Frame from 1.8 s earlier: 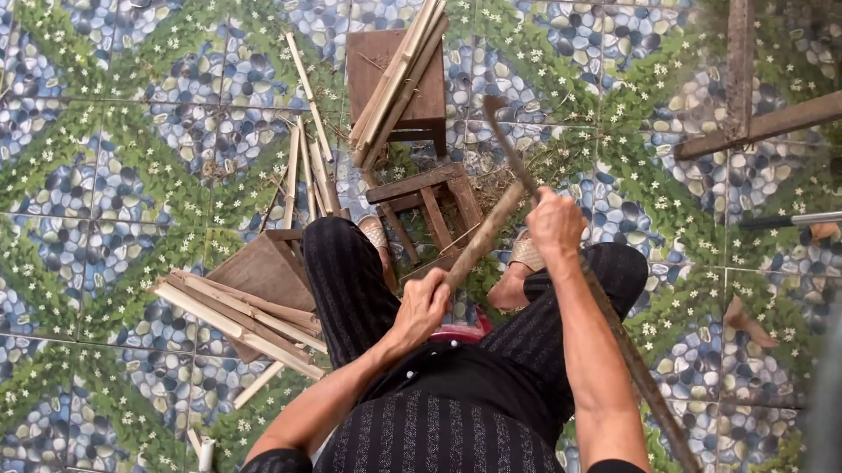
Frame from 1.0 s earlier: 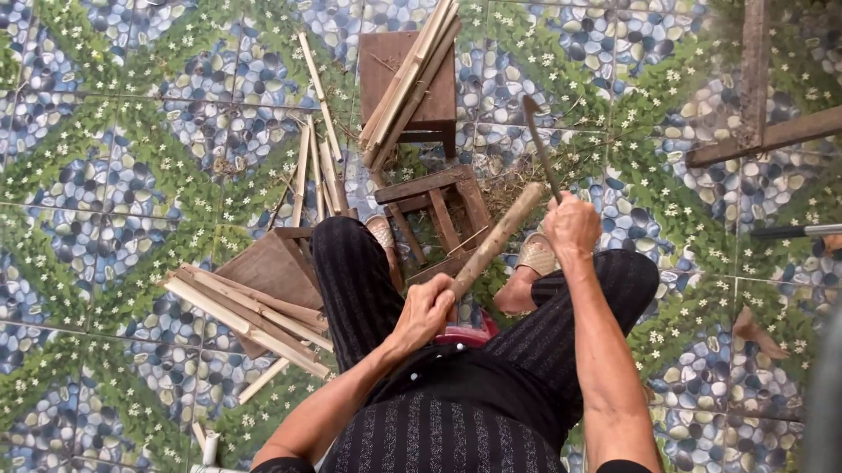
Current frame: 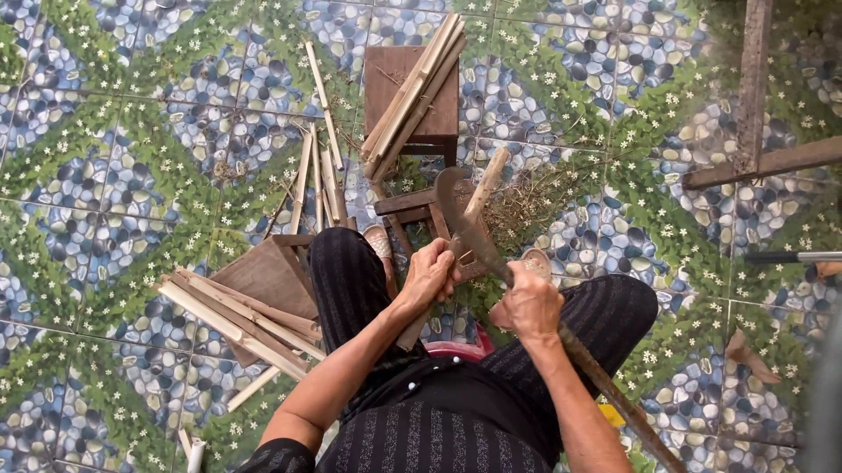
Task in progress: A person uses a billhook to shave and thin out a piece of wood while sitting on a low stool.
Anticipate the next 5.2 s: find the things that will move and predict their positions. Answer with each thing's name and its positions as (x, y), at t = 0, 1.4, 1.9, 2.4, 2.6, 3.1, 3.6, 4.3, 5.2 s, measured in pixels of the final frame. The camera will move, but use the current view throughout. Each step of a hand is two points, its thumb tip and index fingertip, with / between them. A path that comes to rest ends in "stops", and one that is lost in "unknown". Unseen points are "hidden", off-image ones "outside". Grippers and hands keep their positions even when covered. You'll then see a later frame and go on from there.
long-handled billhook: (568, 339) (569, 330) (567, 331) (539, 238) (571, 330) (573, 330) (586, 221) (530, 261) (525, 265)
bamboo strip: (455, 246) (465, 247) (462, 252) (459, 260) (470, 259) (463, 249) (445, 255) (446, 230) (444, 248)
left hand: (449, 257)/(459, 265) (444, 273)/(448, 275) (444, 275)/(446, 274) (438, 286)/(440, 282) (452, 277)/(453, 276) (448, 274)/(448, 270) (433, 280)/(444, 277) (461, 244)/(454, 241) (420, 220)/(424, 224)
right hand: (512, 282)/(505, 276) (512, 273)/(507, 274) (508, 287)/(504, 275) (540, 261)/(542, 250) (519, 280)/(508, 270) (518, 274)/(511, 266) (571, 231)/(568, 237) (511, 255)/(513, 260) (501, 273)/(505, 278)

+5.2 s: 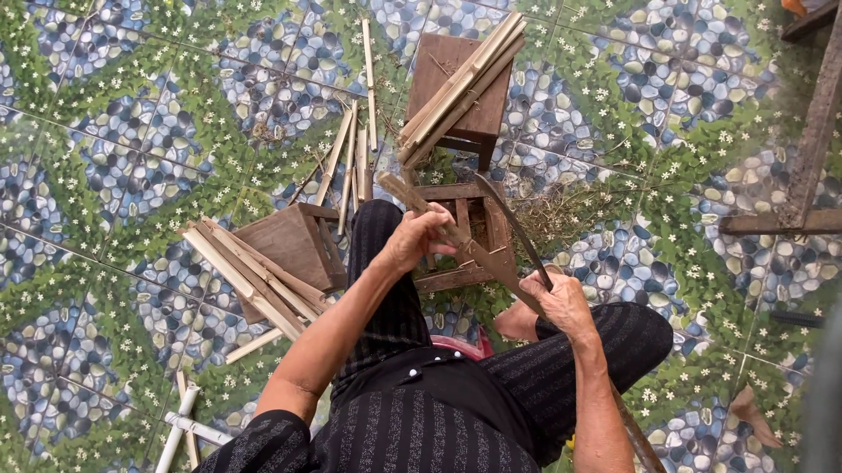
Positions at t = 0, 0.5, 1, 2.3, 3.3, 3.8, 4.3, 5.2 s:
long-handled billhook: (545, 280) (565, 270) (583, 357) (574, 247) (590, 346) (587, 234) (566, 317) (570, 313)
bamboo strip: (467, 247) (453, 245) (459, 230) (465, 277) (512, 281) (497, 232) (501, 213) (496, 208)
left hand: (448, 215)/(451, 220) (428, 231)/(437, 228) (423, 234)/(434, 221) (425, 292)/(434, 282) (483, 289)/(502, 298) (479, 257)/(483, 265) (478, 238)/(480, 248) (481, 226)/(462, 234)
right hand: (519, 283)/(522, 289) (552, 267)/(549, 271) (523, 277)/(531, 276) (568, 251)/(566, 255) (553, 269)/(551, 235) (585, 227)/(586, 230) (516, 254)/(518, 253) (528, 253)/(523, 245)

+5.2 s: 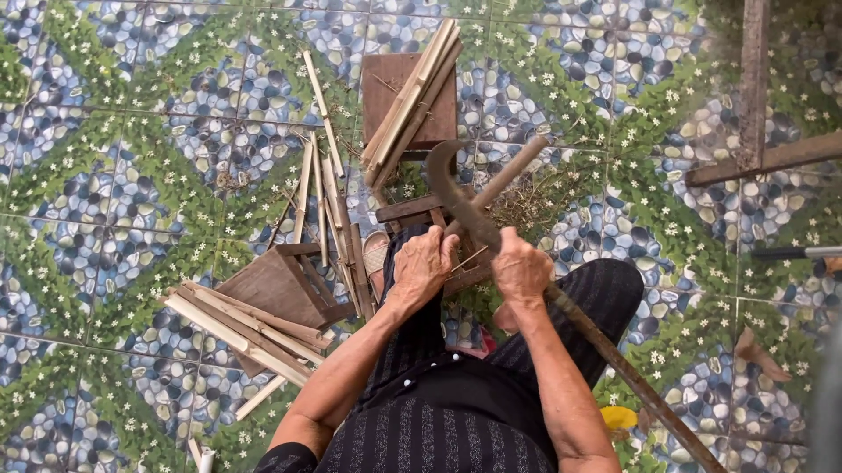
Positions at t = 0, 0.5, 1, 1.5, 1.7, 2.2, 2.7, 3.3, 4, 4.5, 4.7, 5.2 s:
long-handled billhook: (560, 300) (573, 294) (584, 293) (577, 292) (571, 296) (589, 290) (587, 289) (595, 284) (583, 305) (594, 308) (578, 309) (592, 314)
bamboo strip: (467, 214) (465, 226) (473, 238) (467, 235) (465, 236) (454, 224) (458, 226) (457, 220) (459, 223) (467, 222) (463, 222) (460, 232)
left hand: (456, 236)/(440, 246) (459, 242)/(442, 252) (464, 254)/(449, 263) (455, 254)/(442, 267) (455, 251)/(442, 262) (441, 244)/(428, 255) (446, 242)/(433, 254) (443, 239)/(430, 250) (445, 242)/(430, 252) stops
right hand: (508, 249)/(502, 243) (521, 237)/(515, 237) (538, 222)/(531, 218) (524, 227)/(520, 223) (512, 233)/(511, 237) (529, 219)/(526, 222) (521, 228)/(516, 230) (537, 211)/(531, 210) (527, 226)/(521, 225) (535, 219)/(535, 219) (509, 250)/(505, 248) (523, 233)/(517, 233)

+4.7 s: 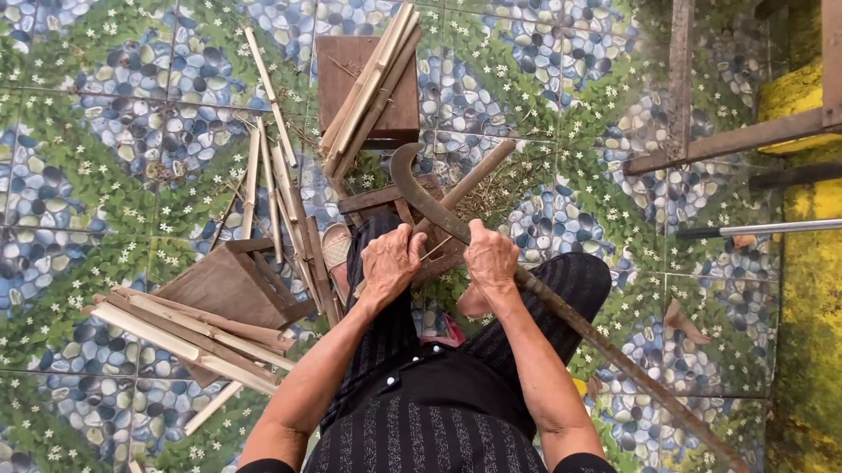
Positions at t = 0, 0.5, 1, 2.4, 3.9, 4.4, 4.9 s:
long-handled billhook: (545, 294) (557, 298) (556, 301) (572, 288) (567, 294) stops
right hand: (478, 240)/(474, 239) (491, 223)/(485, 224) (493, 222)/(489, 218) (520, 198)/(516, 197) (487, 240)/(485, 237) (500, 230)/(497, 228) (513, 212)/(509, 219)

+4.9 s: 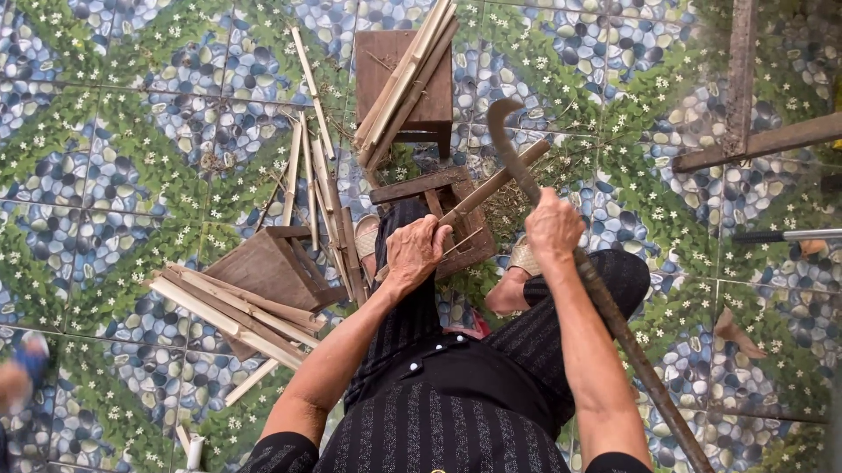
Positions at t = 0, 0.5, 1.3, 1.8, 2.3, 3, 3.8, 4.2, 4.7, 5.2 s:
bamboo strip: (460, 210) (462, 212) (456, 207) (455, 208) (454, 197) (450, 205) (452, 191) (451, 197) stops
left hand: (448, 227)/(432, 235) (449, 228)/(433, 236) (443, 223)/(428, 232) (446, 222)/(431, 232) (442, 216)/(430, 228) (443, 212)/(432, 228) stops
right hand: (542, 202)/(539, 209) (537, 199)/(531, 210) (532, 212)/(527, 218) (522, 218)/(517, 223) (499, 233)/(493, 235) (527, 208)/(524, 206) (494, 229)/(489, 225) (506, 210)/(502, 212) (509, 206)/(501, 208) (514, 199)/(508, 197)

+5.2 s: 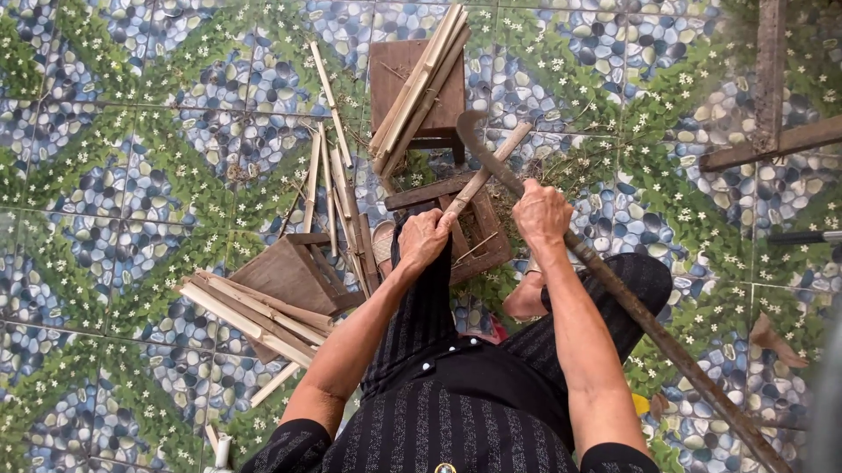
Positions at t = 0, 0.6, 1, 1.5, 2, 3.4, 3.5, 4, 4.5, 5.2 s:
long-handled billhook: (609, 280) (613, 275) (606, 267) (598, 247) (608, 251) (609, 252) (613, 252) (624, 266) stops
bamboo strip: (459, 202) (459, 205) (464, 202) (468, 198) (467, 196) (478, 200) stops
right hand: (528, 202)/(522, 200) (534, 196)/(527, 197) (534, 200)/(527, 197) (547, 193)/(543, 192) (552, 181)/(553, 192) (559, 195)/(561, 188) (562, 192)/(562, 184) (568, 185)/(566, 182) (559, 184)/(559, 182) (558, 191)/(561, 186)

